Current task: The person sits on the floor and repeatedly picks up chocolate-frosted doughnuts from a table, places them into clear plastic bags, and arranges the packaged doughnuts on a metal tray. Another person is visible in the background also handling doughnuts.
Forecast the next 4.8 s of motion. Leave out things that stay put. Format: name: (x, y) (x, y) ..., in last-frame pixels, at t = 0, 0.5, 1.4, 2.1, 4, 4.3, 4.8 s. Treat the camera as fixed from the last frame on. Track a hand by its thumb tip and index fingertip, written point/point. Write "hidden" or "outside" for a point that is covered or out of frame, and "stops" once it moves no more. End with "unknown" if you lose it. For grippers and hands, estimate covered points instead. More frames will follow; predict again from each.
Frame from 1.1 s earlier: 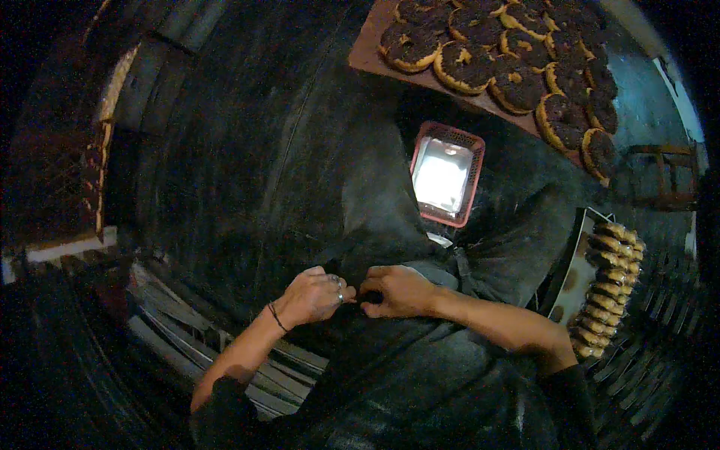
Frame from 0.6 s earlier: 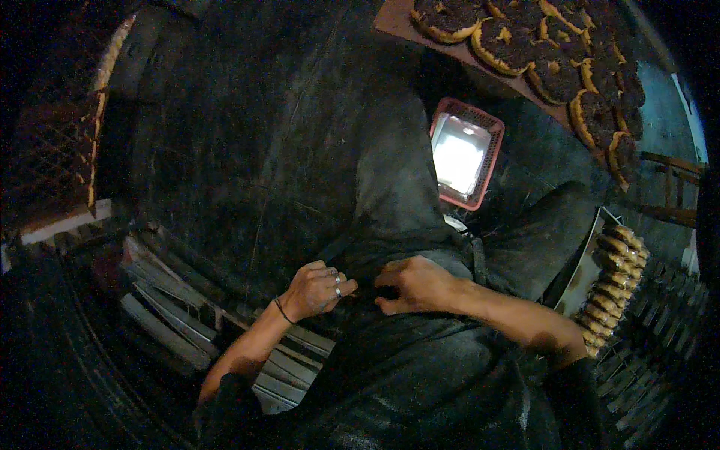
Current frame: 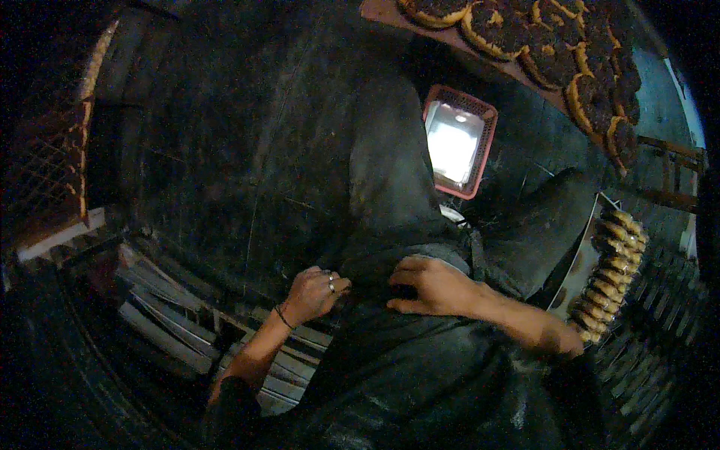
left hand: (338, 291)/(347, 285) (352, 317)/(354, 303) (305, 323)/(322, 316) (329, 311)/(342, 291) (334, 300)/(352, 293) (339, 302)/(355, 297) (365, 308)/(368, 289)
right hand: (394, 304)/(394, 280) (475, 347)/(473, 332) (450, 374)/(454, 375) (479, 312)/(470, 292) (401, 318)/(402, 296) (406, 320)/(406, 300) (405, 313)/(408, 292)

